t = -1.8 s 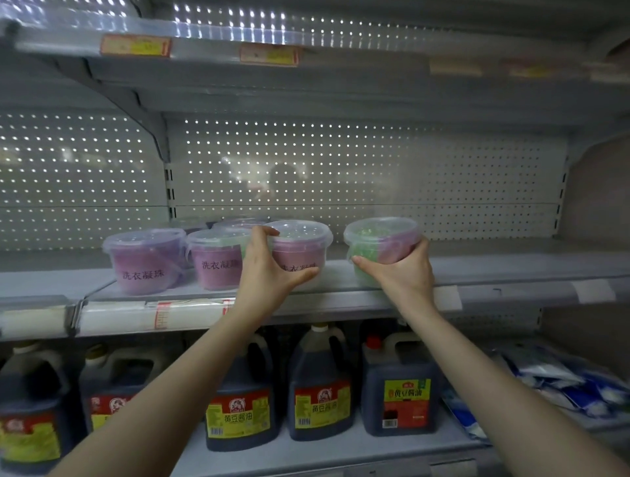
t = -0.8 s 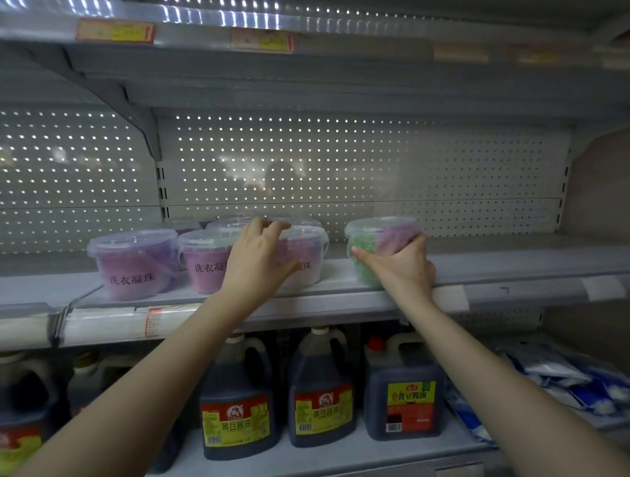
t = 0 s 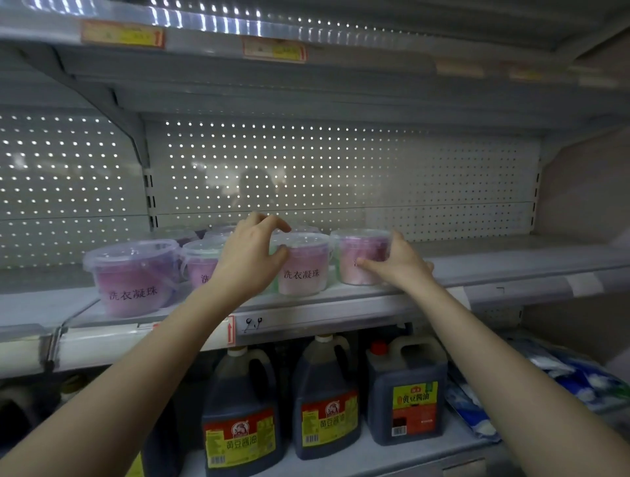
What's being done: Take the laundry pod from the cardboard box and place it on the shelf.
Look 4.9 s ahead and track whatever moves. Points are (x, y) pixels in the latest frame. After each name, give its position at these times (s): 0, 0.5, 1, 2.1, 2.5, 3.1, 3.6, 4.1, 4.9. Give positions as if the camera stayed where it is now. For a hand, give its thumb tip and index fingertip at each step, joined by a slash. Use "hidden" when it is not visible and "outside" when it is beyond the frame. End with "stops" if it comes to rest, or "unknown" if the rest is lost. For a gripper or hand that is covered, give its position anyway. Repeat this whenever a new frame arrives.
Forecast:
green and pink laundry pod tub: (361, 257) (355, 250) (339, 242) (329, 233) (337, 245) stops
left hand: (282, 245)/(287, 227) (299, 224)/(301, 212) (302, 217)/(303, 206) (312, 249)/(300, 240) (305, 299)/(302, 265) outside/(487, 442) outside outside outside
right hand: (354, 255)/(391, 231) (345, 254)/(370, 233) (338, 244)/(351, 230) (335, 234)/(338, 224) (371, 273)/(372, 255) outside unknown

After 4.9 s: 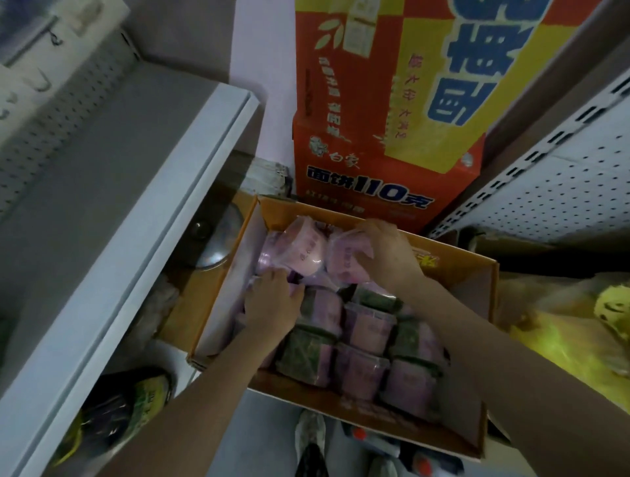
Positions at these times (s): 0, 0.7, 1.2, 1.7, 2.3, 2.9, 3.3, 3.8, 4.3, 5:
bright pink laundry pod tub: (348, 256) (351, 272) (370, 289) (407, 262) hidden hidden hidden hidden hidden hidden
light pink laundry pod tub: (300, 246) (297, 245) (299, 243) (307, 232) hidden hidden hidden hidden hidden hidden
left hand: (303, 281)/(293, 275) (311, 247)/(279, 258) (316, 244)/(280, 250) (333, 259)/(293, 228) unknown
right hand: (357, 256)/(356, 228) (344, 295)/(361, 240) (358, 311)/(378, 254) (405, 276)/(427, 257) unknown

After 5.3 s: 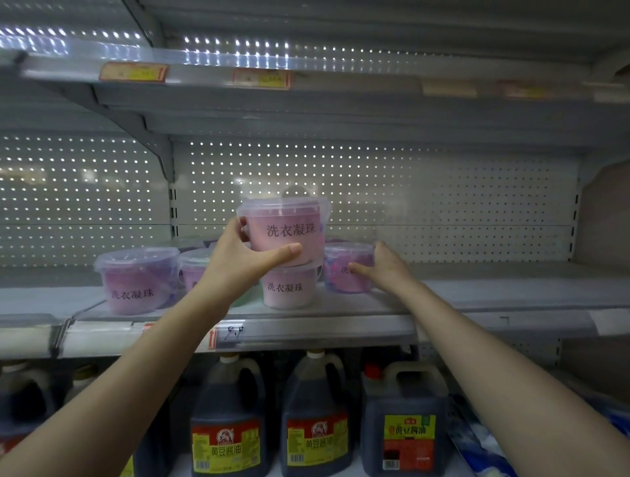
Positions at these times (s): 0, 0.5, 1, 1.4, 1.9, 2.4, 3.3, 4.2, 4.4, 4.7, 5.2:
light pink laundry pod tub: (285, 230) (283, 230) (282, 231) (280, 230) (311, 256) (348, 288) (371, 265) (355, 276) stops
left hand: (299, 250)/(266, 219) (293, 249)/(268, 222) (292, 252)/(265, 223) (292, 250)/(264, 222) (320, 276)/(295, 241) (359, 320)/(331, 272) (302, 313)/(297, 287) (289, 318)/(286, 291) (290, 323)/(289, 293) (308, 351)/(314, 317) outside/(474, 452)
right hand: (345, 266)/(370, 255) (355, 261)/(363, 249) (341, 256)/(367, 252) (350, 257)/(373, 250) (378, 266)/(380, 248) (370, 331)/(389, 250) (366, 290)/(399, 236) (362, 288)/(384, 257) (369, 290)/(398, 255) (431, 340)/(436, 302) outside

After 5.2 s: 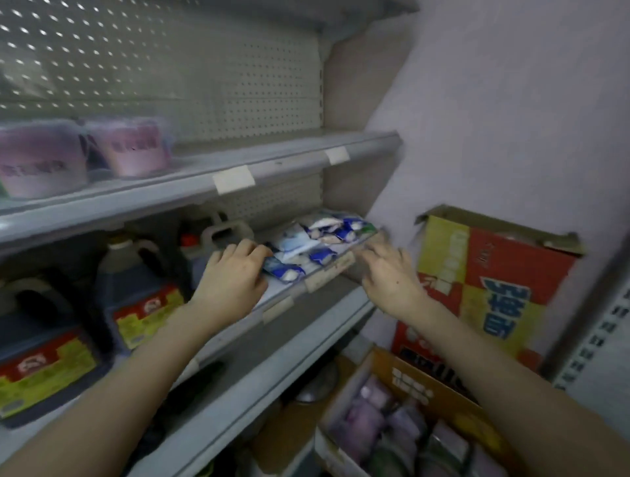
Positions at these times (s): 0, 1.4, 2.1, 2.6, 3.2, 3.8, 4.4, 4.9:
green-topped pink laundry pod tub: (484, 462) (484, 462) (484, 462) (482, 463) (491, 450) (520, 446) (515, 452) (491, 395)
light pink laundry pod tub: hidden outside outside outside outside outside (448, 476) (429, 397)
left hand: (265, 271)/(269, 247) (425, 423)/(430, 410) (425, 440)/(428, 429) (422, 444)/(425, 432) (430, 436)/(433, 424) (442, 469)/(434, 461) outside/(437, 456) (443, 416)/(415, 376)
right hand: (366, 273)/(352, 244) (512, 469)/(503, 448) outside/(488, 451) outside/(488, 462) (484, 471)/(499, 443) (511, 475)/(544, 452) outside/(537, 458) (476, 414)/(510, 399)

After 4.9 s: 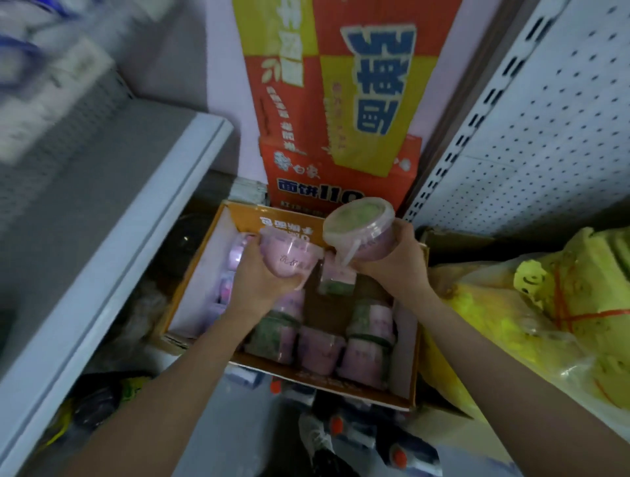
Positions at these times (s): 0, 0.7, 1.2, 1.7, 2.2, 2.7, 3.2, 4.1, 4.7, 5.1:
green-topped pink laundry pod tub: (361, 231) outside hidden hidden hidden hidden hidden hidden hidden hidden
right hand: (345, 258)/(387, 219) outside unknown

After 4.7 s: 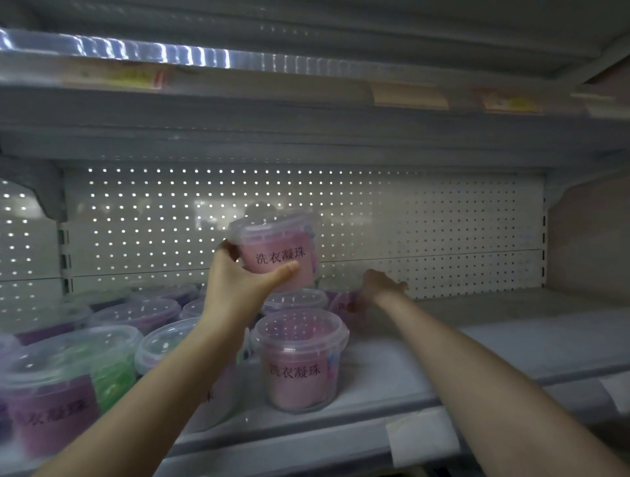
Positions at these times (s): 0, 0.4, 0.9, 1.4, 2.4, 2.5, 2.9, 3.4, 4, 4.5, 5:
light pink laundry pod tub: (277, 252) (271, 255) (282, 253) (310, 276) (421, 341) (419, 331) (389, 332) (374, 333) (361, 317) (362, 316) (365, 340)
left hand: (294, 267)/(259, 245) (293, 276)/(257, 245) (307, 272)/(266, 237) (342, 308)/(292, 258) (412, 353)/(398, 309) (389, 340)/(371, 290) (313, 333)/(315, 309) (310, 340)/(309, 318) (306, 350)/(302, 324) (307, 360)/(301, 327) (292, 433)/(294, 365)
right hand: (350, 307)/(364, 289) (349, 298)/(358, 287) (358, 292)/(372, 275) (380, 311)/(385, 295) (415, 401)/(451, 291) (414, 389)/(451, 287) (396, 375)/(408, 286) (376, 347)/(392, 288) (363, 330)/(378, 288) (365, 324)/(384, 285) (395, 375)/(407, 320)

